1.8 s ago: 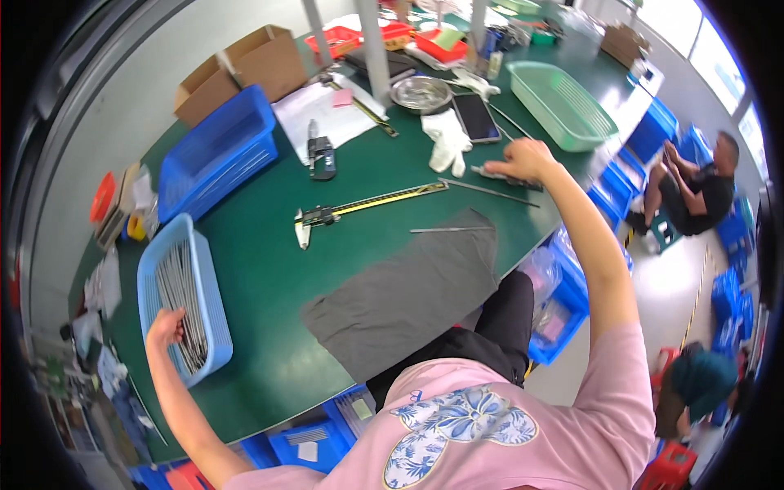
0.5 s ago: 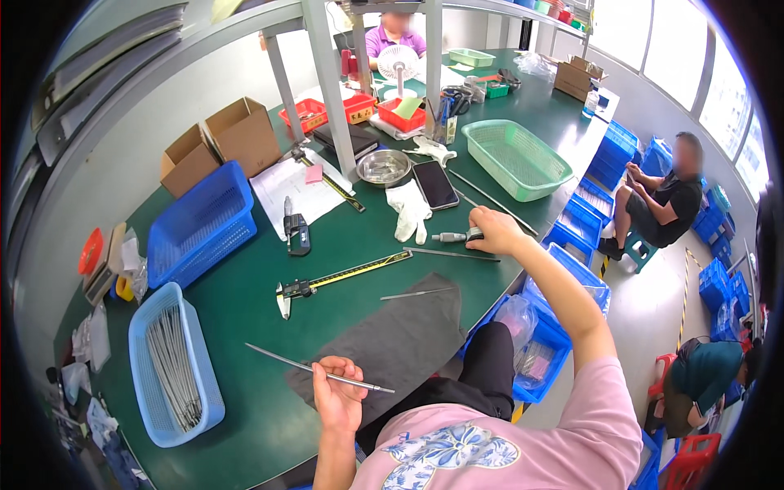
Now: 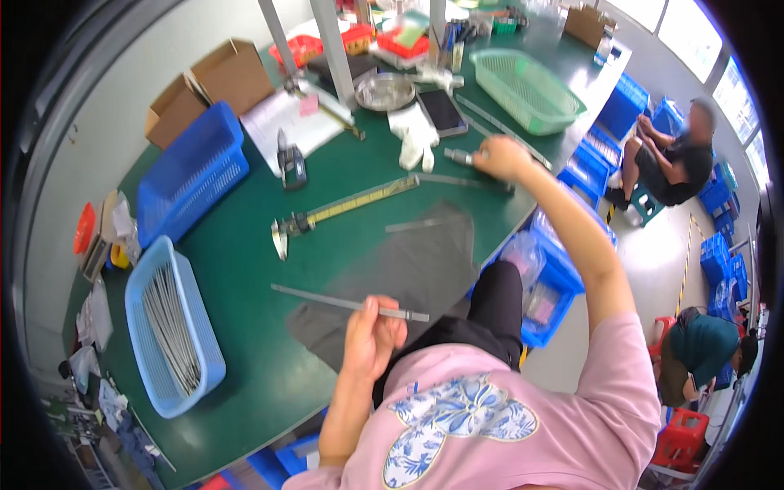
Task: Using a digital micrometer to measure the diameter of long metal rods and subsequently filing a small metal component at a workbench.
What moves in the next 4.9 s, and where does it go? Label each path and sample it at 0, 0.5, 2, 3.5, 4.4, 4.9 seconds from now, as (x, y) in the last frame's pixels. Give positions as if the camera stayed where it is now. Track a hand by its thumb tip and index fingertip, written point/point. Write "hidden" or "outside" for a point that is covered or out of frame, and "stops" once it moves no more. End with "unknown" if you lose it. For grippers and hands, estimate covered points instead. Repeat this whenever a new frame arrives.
digital micrometer: (480, 160) (505, 261) (488, 294) (481, 257) (503, 258) (502, 260)
long steel rod: (350, 305) (361, 278) (381, 256) (372, 258) (365, 263) (367, 263)
left hand: (361, 299)/(389, 304) (399, 279)/(424, 287) (410, 267)/(431, 297) (405, 271)/(417, 292) (409, 290)/(423, 301) (412, 290)/(425, 303)
right hand: (474, 158)/(484, 157) (521, 240)/(483, 246) (464, 310)/(463, 293) (503, 210)/(462, 246) (539, 202)/(475, 264) (535, 209)/(472, 258)

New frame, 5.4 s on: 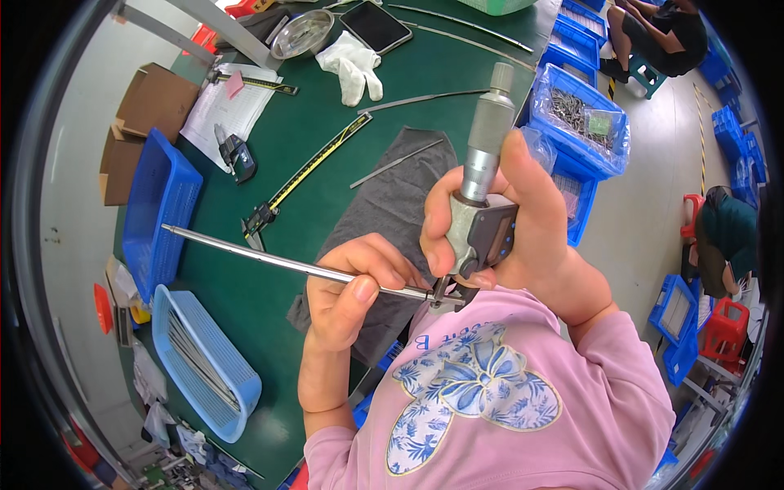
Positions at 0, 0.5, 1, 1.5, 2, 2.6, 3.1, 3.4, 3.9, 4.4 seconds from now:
digital micrometer: (478, 216) (463, 213) (462, 212) (464, 116) (479, 171) (503, 202) (488, 208) stops
long steel rod: (311, 269) (318, 265) (300, 267) (383, 253) (336, 247) (329, 272) (328, 275) (323, 271) stops
left hand: (367, 283)/(396, 286) (353, 276)/(380, 277) (338, 279)/(369, 288) (346, 339)/(350, 359) (331, 279)/(326, 213) (359, 285)/(381, 271) (359, 287)/(380, 276) (367, 282)/(381, 272) stops
right hand: (522, 112)/(437, 226) (501, 122)/(415, 223) (487, 126)/(421, 212) (444, 111)/(436, 104) (452, 177)/(449, 165) (541, 107)/(463, 199) (512, 115)/(446, 210) (511, 115)/(446, 209) (510, 113)/(441, 218) (509, 116)/(444, 210)

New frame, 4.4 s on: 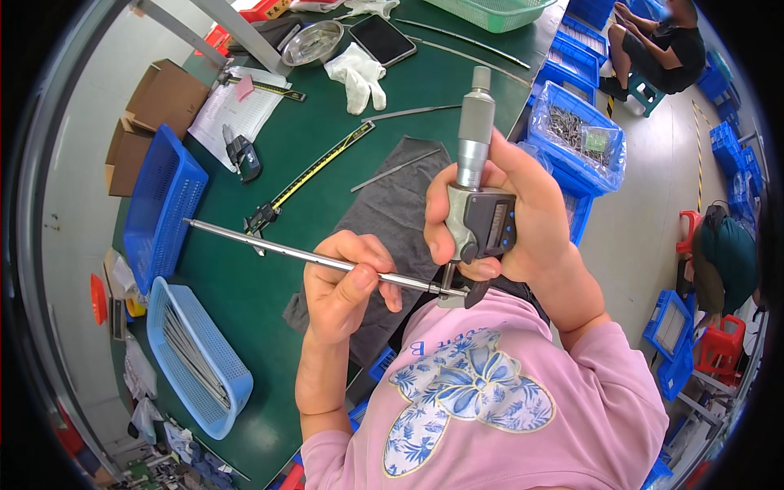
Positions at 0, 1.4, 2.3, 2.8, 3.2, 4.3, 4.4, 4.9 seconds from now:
digital micrometer: (475, 208) (478, 210) (468, 211) (468, 213) (471, 213) (473, 204) (490, 187) (509, 171)
long steel rod: (323, 260) (322, 264) (310, 266) (315, 267) (317, 266) (316, 273) (322, 276) (344, 252)
left hand: (365, 271)/(379, 266) (368, 274)/(382, 269) (357, 272)/(371, 268) (359, 272)/(374, 268) (359, 272)/(375, 267) (354, 277)/(367, 273) (349, 272)/(363, 271) (350, 245)/(364, 236)
right hand: (502, 123)/(439, 207) (511, 124)/(439, 208) (492, 138)/(433, 221) (488, 139)/(429, 212) (500, 135)/(428, 217) (504, 133)/(434, 197) (527, 129)/(460, 176) (537, 120)/(487, 141)

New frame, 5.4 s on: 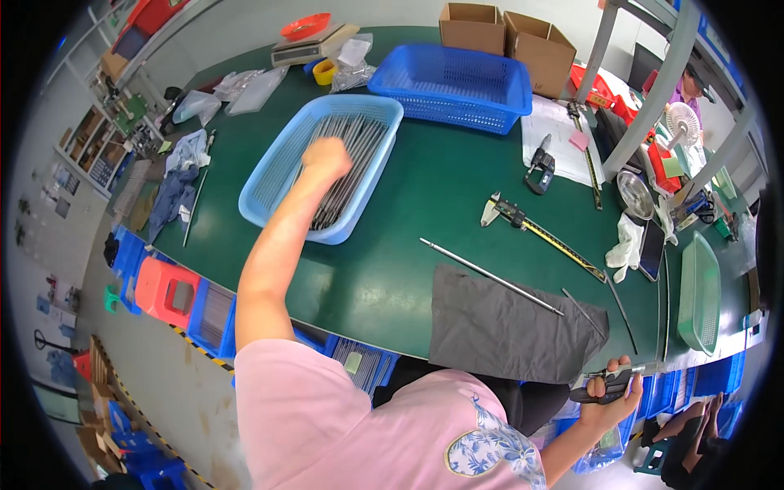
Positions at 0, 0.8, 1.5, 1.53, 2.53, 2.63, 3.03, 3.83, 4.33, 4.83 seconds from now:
digital micrometer: (609, 381) (602, 383) (627, 384) (629, 388) (630, 389) (630, 389) (635, 389) (634, 388) (653, 320) (640, 307)
long steel rod: hidden hidden (557, 289) (560, 293) (558, 306) (557, 308) (556, 308) (552, 304) (480, 293) (480, 304)
left hand: (344, 151)/(335, 151) (337, 151)/(327, 158) (561, 257)/(560, 278) (565, 261)/(563, 281) (568, 280)/(568, 297) (568, 280)/(568, 298) (568, 279)/(567, 296) (567, 266)/(561, 287) (483, 282)/(491, 288) (483, 292)/(484, 302)
right hand: (640, 375)/(626, 356) (633, 376)/(620, 357) (653, 380)/(620, 364) (651, 382)/(621, 366) (650, 380)/(613, 370) (652, 381)/(612, 371) (654, 384)/(610, 372) (647, 375)/(608, 362) (644, 313)/(650, 312) (639, 289)/(647, 302)

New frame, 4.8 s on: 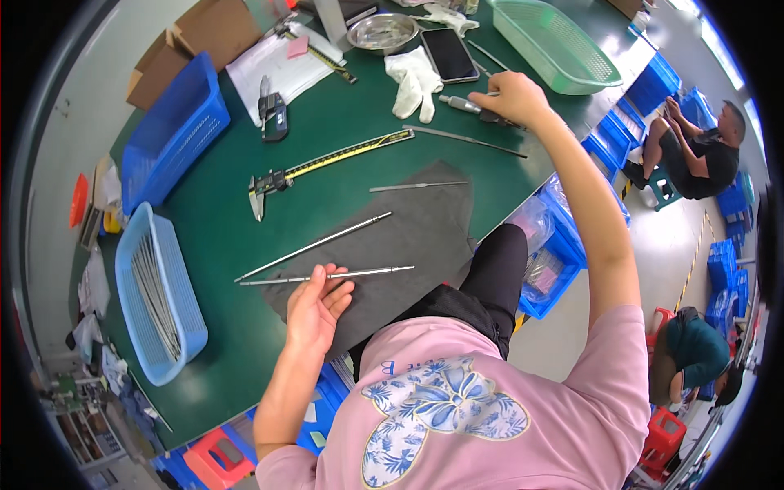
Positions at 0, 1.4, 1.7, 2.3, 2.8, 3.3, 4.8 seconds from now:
long steel rod: (327, 276) (356, 262) (373, 269) (387, 274) (388, 274) (389, 274) (396, 272)
small flat metal file: (418, 185) (420, 156) (472, 199) (461, 267) (452, 261) (453, 264) (468, 274)
left hand: (315, 268)/(331, 268) (382, 265)/(383, 259) (398, 270)/(399, 264) (435, 267)/(435, 263) (435, 269)/(432, 266) (436, 269)/(430, 271) (434, 261)/(433, 246)
right hand: (472, 98)/(496, 98) (447, 158)/(450, 151) (496, 220)/(494, 218) (458, 299)/(459, 294) (455, 295)/(459, 290) (454, 299)/(456, 291) (473, 309)/(477, 283)

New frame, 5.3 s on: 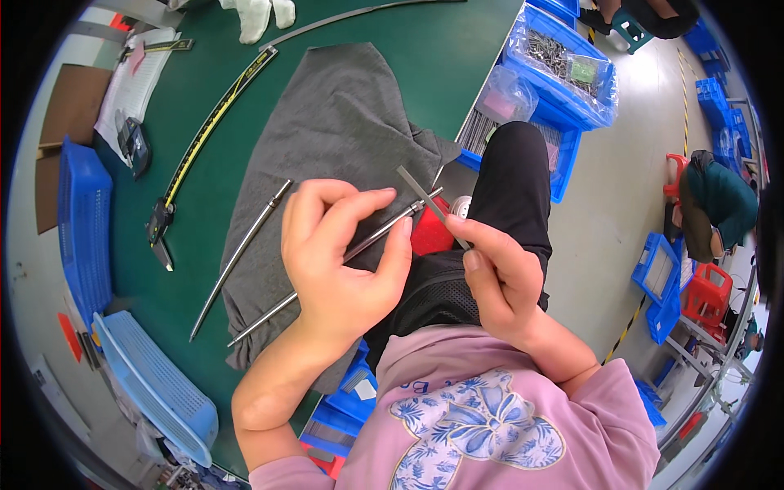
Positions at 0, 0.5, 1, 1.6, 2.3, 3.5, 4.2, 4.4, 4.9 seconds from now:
small flat metal file: (439, 213) (430, 214) (426, 207) (450, 197) (426, 203) (428, 197) (439, 214) (425, 199) (424, 208)
left hand: (395, 219)/(387, 209) (402, 220)/(397, 217) (403, 217)/(398, 223) (399, 217)/(392, 219) (403, 217)/(394, 225) stops
right hand: (475, 254)/(455, 221) (465, 260)/(446, 225) (464, 263)/(441, 224) (488, 250)/(474, 212) (471, 258)/(444, 220) (469, 255)/(439, 214) (472, 261)/(445, 221) (472, 254)/(442, 218) (468, 265)/(442, 225)

